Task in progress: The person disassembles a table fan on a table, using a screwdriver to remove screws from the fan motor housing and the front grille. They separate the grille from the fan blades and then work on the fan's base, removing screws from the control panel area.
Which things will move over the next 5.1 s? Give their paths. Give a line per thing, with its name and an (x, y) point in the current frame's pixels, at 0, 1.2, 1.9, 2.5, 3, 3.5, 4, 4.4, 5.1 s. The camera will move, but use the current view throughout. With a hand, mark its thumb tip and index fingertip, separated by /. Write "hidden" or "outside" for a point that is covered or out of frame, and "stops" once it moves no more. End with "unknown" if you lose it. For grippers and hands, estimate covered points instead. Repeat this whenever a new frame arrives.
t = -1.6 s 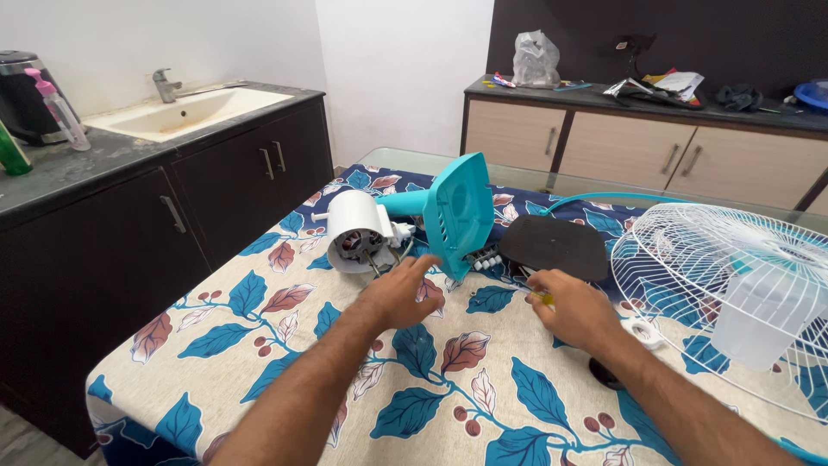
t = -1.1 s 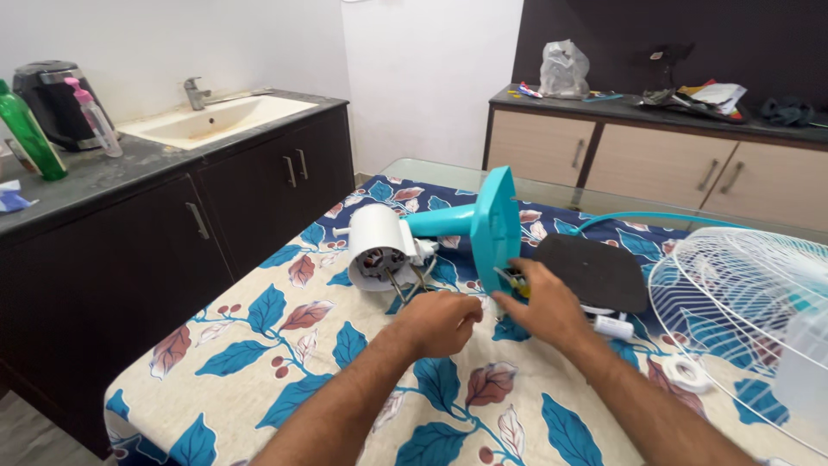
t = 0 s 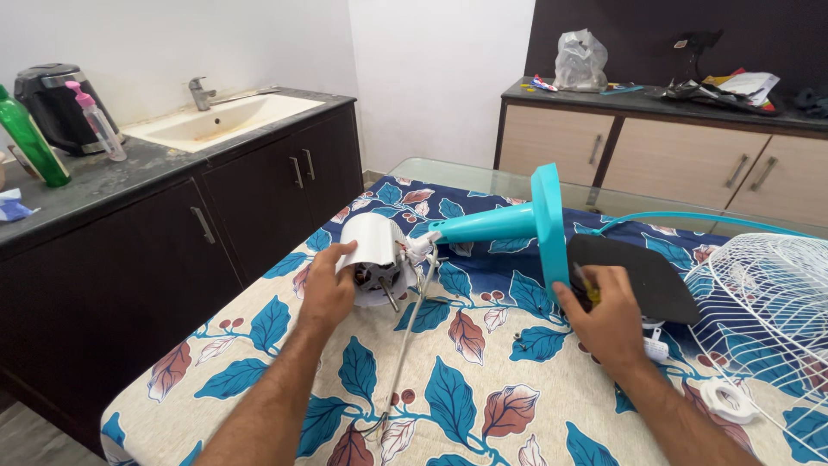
yellow-handled screwdriver: (589, 290) (478, 308) (487, 306) (477, 306) (478, 315) (475, 309) (500, 312) (481, 351) (460, 360)
white fan motor housing: (373, 258) (401, 287) (414, 281) (413, 282) (410, 281) (406, 279) (408, 279) (400, 285) (389, 296)
teal fan base stand: (530, 225) (520, 239) stops
left hand: (348, 266)/(353, 245) (380, 313)/(384, 277) (430, 318)/(422, 279) (435, 331)/(426, 276) (422, 343)/(422, 274) (414, 328)/(424, 275) (418, 344)/(425, 278) (411, 315)/(387, 269) (393, 416)/(391, 405)
right hand: (557, 285)/(582, 270) (454, 310)/(454, 325) (452, 310)/(467, 302) (450, 310)/(462, 301) (444, 311)/(471, 280) (447, 315)/(472, 290) (481, 322)/(492, 315) (466, 366)/(458, 339) (446, 373)/(449, 360)

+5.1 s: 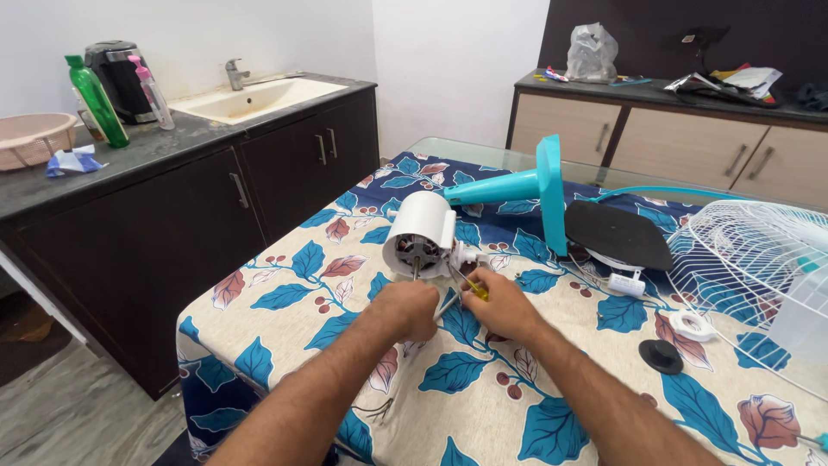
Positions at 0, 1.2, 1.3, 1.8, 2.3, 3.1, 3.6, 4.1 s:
yellow-handled screwdriver: (476, 287) (511, 266) (511, 260) (487, 247) (491, 246) (471, 223) (472, 220) (464, 230)
white fan motor housing: (420, 236) (429, 230) (429, 226) (425, 228) (431, 232) (435, 250) (430, 244) (428, 250)
left hand: (422, 325)/(419, 319) (454, 220)/(443, 209) (448, 216)/(425, 185) (435, 226)/(402, 194) (441, 228)/(411, 198) (436, 234)/(438, 214) (429, 227)/(440, 218) (453, 261)/(437, 212)
right hand: (465, 296)/(467, 289) (498, 264)/(496, 263) (500, 257)/(498, 259) (468, 243)/(481, 247) (473, 242)/(480, 251) (448, 218)/(461, 218) (445, 222)/(459, 222) (436, 231)/(448, 221)

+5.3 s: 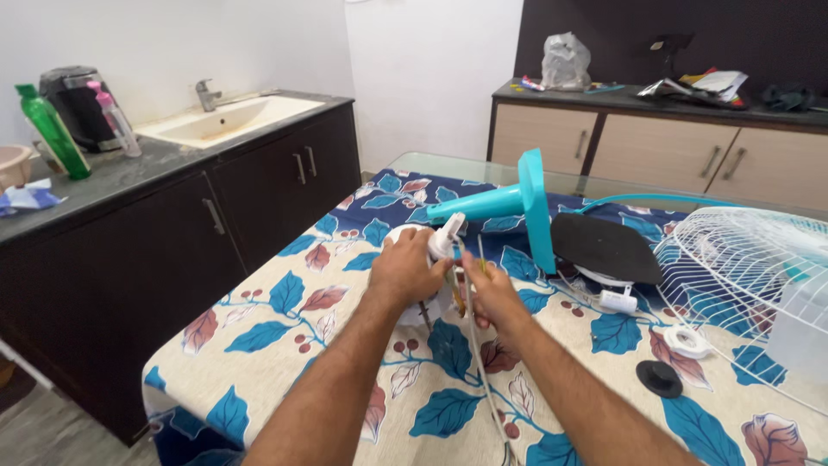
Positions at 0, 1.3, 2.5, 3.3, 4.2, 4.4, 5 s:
yellow-handled screwdriver: (483, 264) (500, 291) (490, 284) (506, 229) (628, 261) (710, 232) outside
white fan motor housing: (419, 268) (435, 280) (436, 253) (447, 196) (399, 249) stops
white rear wire grille: (776, 249) (776, 249) (776, 249) (776, 249) (776, 249) (776, 249) outside
left hand: (450, 265)/(429, 235) (428, 293)/(424, 248) (426, 270)/(428, 231) (428, 228)/(442, 180) (529, 314)/(535, 293) (531, 321)/(535, 306) (634, 352)/(641, 341)
right hand: (466, 254)/(453, 272) (486, 268)/(477, 296) (474, 263)/(463, 287) (486, 223)/(485, 246) (615, 262)/(625, 269) (684, 243)/(710, 243) (827, 344)/outside

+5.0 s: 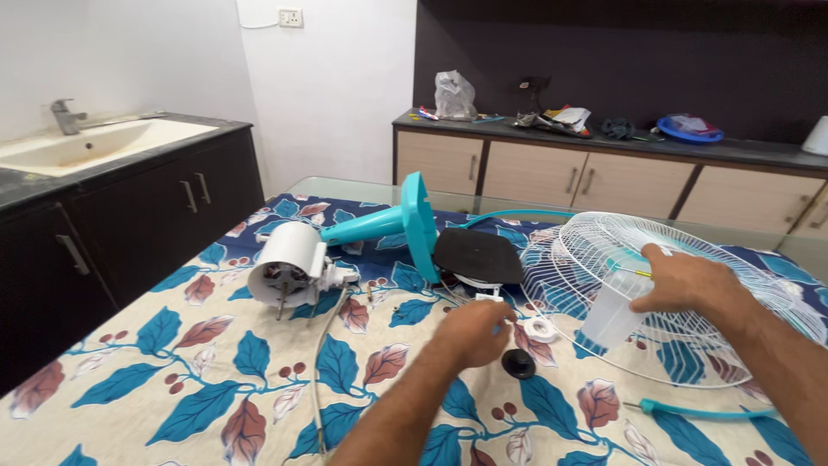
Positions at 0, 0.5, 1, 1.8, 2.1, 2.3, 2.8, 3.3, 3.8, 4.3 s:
yellow-handled screwdriver: (642, 273) (633, 309) (629, 315) (726, 294) (742, 282) (736, 276) (628, 299) (565, 293) (651, 211) hidden
front grille with teal hub: (631, 276) (631, 276) (616, 280) (632, 279) (622, 281) (591, 287) (472, 300) (430, 384) (400, 288) outside
white rear wire grille: (666, 255) (683, 263) (655, 260) (688, 238) (680, 227) (673, 234) (665, 256) (663, 266) stops
translucent fan blades: (634, 295) (660, 300) (641, 299) (694, 273) (684, 266) (676, 267) (641, 289) (654, 322) stops
black base cover plate: (477, 255) (477, 255) (477, 255) (470, 239) (476, 266) stops
left hand: (503, 333)/(509, 323) (578, 354)/(580, 324) (587, 335)/(581, 311) (597, 269)/(579, 266) (574, 234)/(555, 233) (530, 222)/(511, 220) (389, 245)/(372, 244) (345, 297)/(326, 297) (274, 311)/(264, 268) (254, 395)/(270, 338)
right hand: (636, 307)/(650, 259) (630, 365)/(607, 292) (641, 367)/(620, 305) (712, 301)/(719, 276) (705, 287)/(726, 258) (712, 275)/(719, 278) (609, 304)/(615, 305) (559, 293)/(576, 326) (601, 231)/(616, 209) (535, 372)/(566, 347)

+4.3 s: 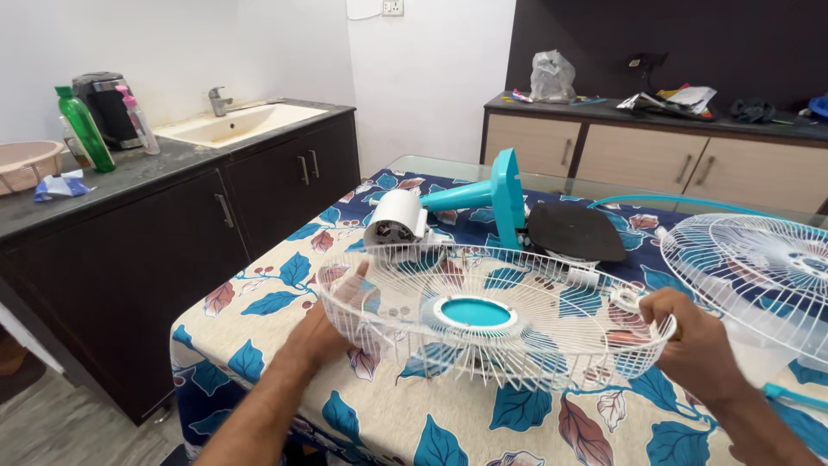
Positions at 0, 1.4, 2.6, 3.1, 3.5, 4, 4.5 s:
yellow-handled screwdriver: hidden (619, 334) (517, 264) (510, 263) (507, 264) (501, 275) (496, 283)
front grille with teal hub: (479, 315) (458, 317) (464, 320) (468, 312) stops
left hand: (362, 327)/(376, 282) (341, 307)/(321, 291) (491, 352)/(473, 293) (496, 348)/(478, 290) (499, 347)/(479, 290) (506, 248)/(512, 240) (515, 247)/(500, 246)
right hand: (621, 339)/(657, 318) (593, 352)/(616, 328) (510, 265)/(513, 264) (502, 265)/(504, 264) (499, 267)/(501, 267) (495, 274)/(504, 276) (494, 274)/(494, 275)

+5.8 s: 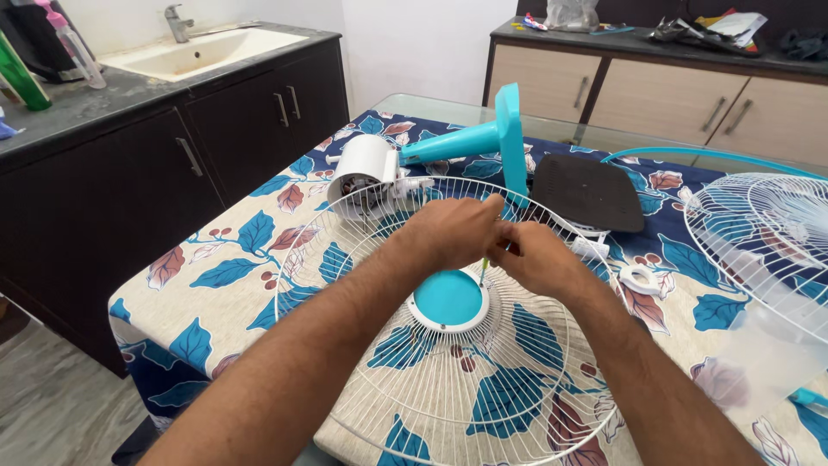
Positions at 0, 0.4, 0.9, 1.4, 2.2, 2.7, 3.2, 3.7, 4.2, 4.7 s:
yellow-handled screwdriver: (485, 261) (489, 240) (487, 254) (489, 265) (514, 256) (514, 251) (513, 251) (488, 265) stops
left hand: (497, 238)/(484, 223) (474, 330)/(478, 265) (481, 348)/(484, 269) stops
right hand: (492, 254)/(491, 255) (477, 252)/(493, 258) (488, 277)/(492, 259) (503, 276)/(501, 252) (514, 274)/(509, 259) (512, 269)/(512, 255) (512, 270)/(514, 254) (491, 258)/(504, 255) (495, 273)/(534, 276) (503, 275)/(512, 256)

